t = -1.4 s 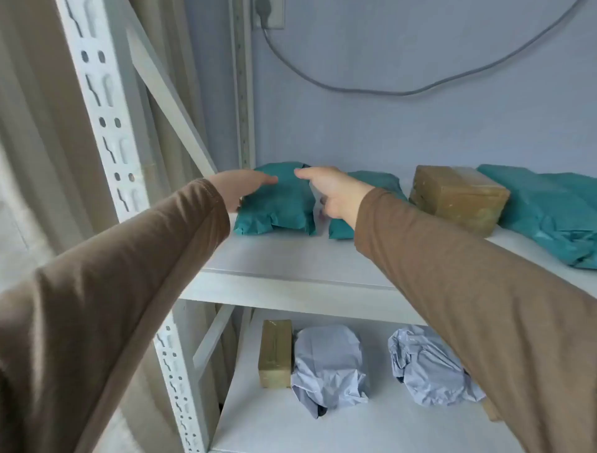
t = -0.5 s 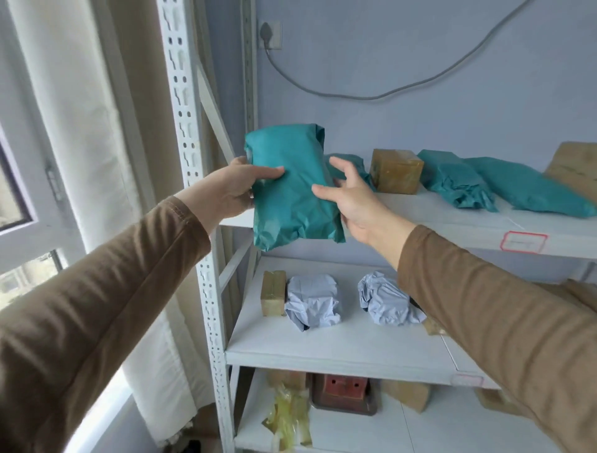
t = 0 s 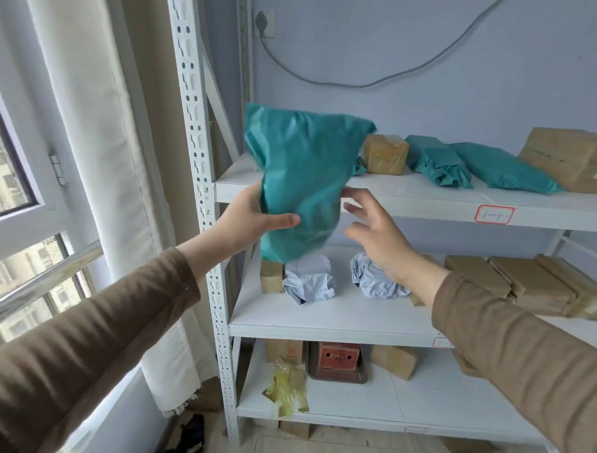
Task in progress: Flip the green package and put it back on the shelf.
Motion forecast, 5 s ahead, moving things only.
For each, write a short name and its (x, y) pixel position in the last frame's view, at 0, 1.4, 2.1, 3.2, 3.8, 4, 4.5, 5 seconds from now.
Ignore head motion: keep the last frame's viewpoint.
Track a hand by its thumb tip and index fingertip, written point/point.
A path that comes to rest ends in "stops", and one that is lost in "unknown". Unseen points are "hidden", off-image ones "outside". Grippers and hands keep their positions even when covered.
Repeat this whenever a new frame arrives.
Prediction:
small green package: (303, 177) (272, 129) (267, 155) stops
small green package: (359, 166) (359, 166) (359, 166) (342, 143) (358, 188) (362, 212) (377, 254) (389, 218)
left hand: (297, 222)/(293, 192) (269, 143)/(265, 140) (271, 135)/(257, 121) (328, 136)/(312, 127) (360, 204)/(361, 196) (353, 249)/(350, 217) (347, 240)/(375, 215) (382, 264)/(366, 224)
right hand: (346, 228)/(337, 196) (286, 151)/(288, 142) (316, 133)/(319, 125) (368, 144)/(370, 124) (416, 229)/(408, 210) (418, 264)/(406, 245) (400, 285)/(385, 266) (403, 252)/(397, 234)

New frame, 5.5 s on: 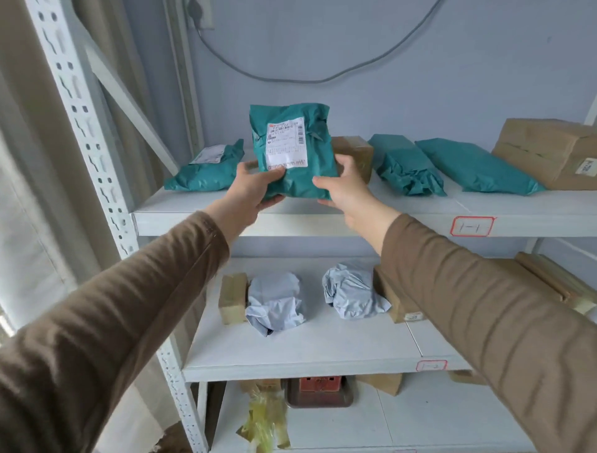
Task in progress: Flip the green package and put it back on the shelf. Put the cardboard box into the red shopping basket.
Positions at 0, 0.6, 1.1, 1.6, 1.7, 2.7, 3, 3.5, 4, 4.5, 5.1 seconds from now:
small green package: (293, 151) (285, 162) (294, 165) stops
small taped cardboard box: (353, 155) (353, 155) (353, 155) (353, 160) (352, 159) (534, 252) (551, 328) (551, 368) (535, 334) (541, 385) (545, 335)
left hand: (284, 169)/(264, 165) (276, 166)/(270, 162) (313, 129)/(293, 122) (346, 137)/(340, 147) (345, 143)/(344, 151) (511, 274)/(458, 237) (561, 395)/(498, 297) (476, 374)/(554, 373) (511, 339)/(480, 312) (541, 388)/(496, 326) (536, 346)/(509, 315)
right hand: (313, 179)/(327, 161) (307, 178)/(306, 162) (368, 142)/(365, 135) (363, 137)/(360, 146) (358, 141)/(354, 151) (559, 307)/(551, 257) outside/(579, 334) outside/(552, 353) (584, 369)/(556, 323) (548, 339)/(506, 310) (590, 351)/(565, 317)

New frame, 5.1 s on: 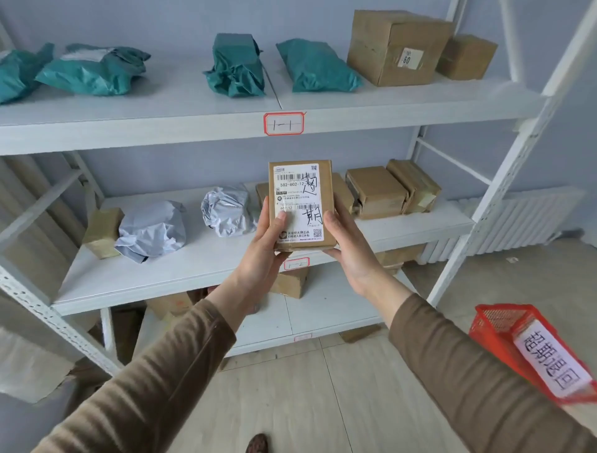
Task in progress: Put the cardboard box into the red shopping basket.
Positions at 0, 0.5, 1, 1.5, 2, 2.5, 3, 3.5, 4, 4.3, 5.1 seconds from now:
small taped cardboard box: (301, 205) (433, 221) (530, 247) outside outside outside (576, 312) (519, 337) (497, 342) (491, 342) (481, 341)
left hand: (288, 215)/(284, 196) (422, 224)/(415, 209) (518, 245)/(504, 241) outside outside outside (582, 317)/(562, 315) (522, 341)/(518, 342) (499, 346)/(493, 351) (493, 349)/(488, 352) (484, 349)/(479, 355)
right hand: (320, 210)/(327, 190) (458, 230)/(458, 223) (555, 254)/(559, 255) outside outside outside (594, 313)/(584, 315) (532, 338)/(526, 340) (510, 346)/(505, 345) (505, 347)/(500, 346) (494, 344)/(489, 343)

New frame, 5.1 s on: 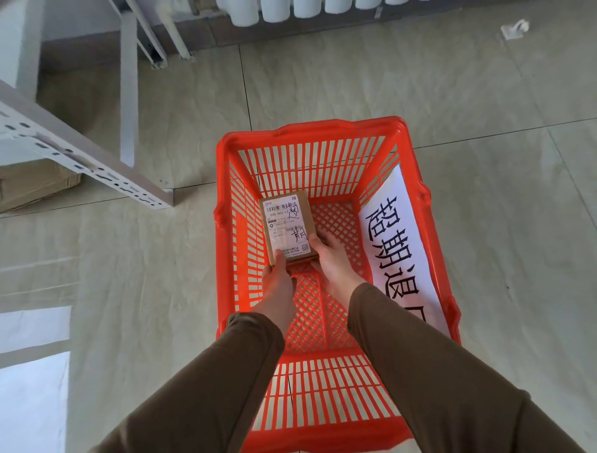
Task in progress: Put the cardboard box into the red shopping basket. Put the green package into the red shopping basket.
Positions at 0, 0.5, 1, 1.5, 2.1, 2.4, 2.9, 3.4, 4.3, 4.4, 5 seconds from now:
left hand: (278, 250)/(279, 256) (277, 248)/(280, 259) (258, 216)/(271, 222) unknown
right hand: (309, 239)/(306, 234) (306, 241)/(308, 237) (336, 217)/(346, 203) unknown

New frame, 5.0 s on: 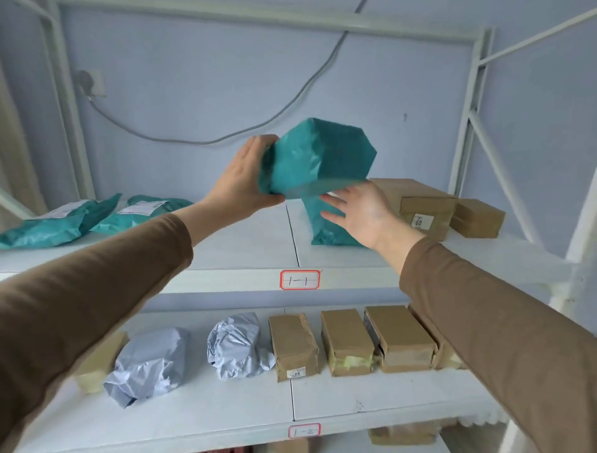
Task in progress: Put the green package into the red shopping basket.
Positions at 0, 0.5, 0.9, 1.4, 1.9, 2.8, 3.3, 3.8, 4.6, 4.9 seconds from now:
long green package with handwritten label: (315, 161) (303, 222) (319, 204) (326, 215) (501, 259) outside outside outside outside outside
left hand: (283, 199)/(277, 150) (283, 237)/(303, 227) (270, 234)/(256, 210) (334, 279)/(310, 239) (495, 328)/(463, 293) outside outside outside outside outside
right hand: (343, 179)/(328, 173) (367, 261)/(333, 241) (354, 268)/(345, 230) (371, 262)/(366, 239) (512, 335)/(520, 312) outside outside outside outside outside

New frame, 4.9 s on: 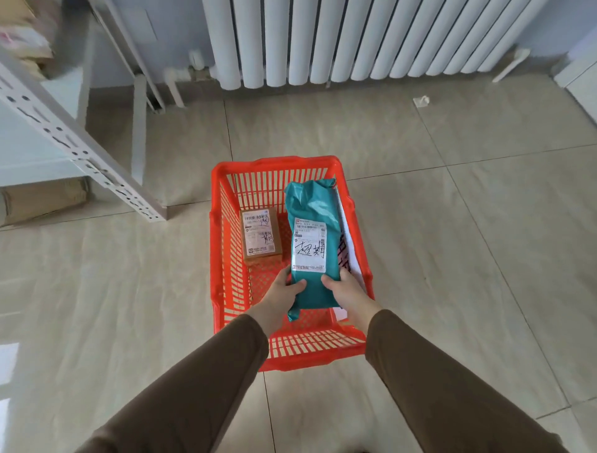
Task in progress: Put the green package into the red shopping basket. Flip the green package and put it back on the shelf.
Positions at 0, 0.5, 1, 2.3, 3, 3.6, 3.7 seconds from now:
long green package with handwritten label: (313, 246) (305, 254) (300, 247) stops
left hand: (307, 282)/(295, 265) (301, 286)/(296, 274) (296, 290)/(286, 275) unknown

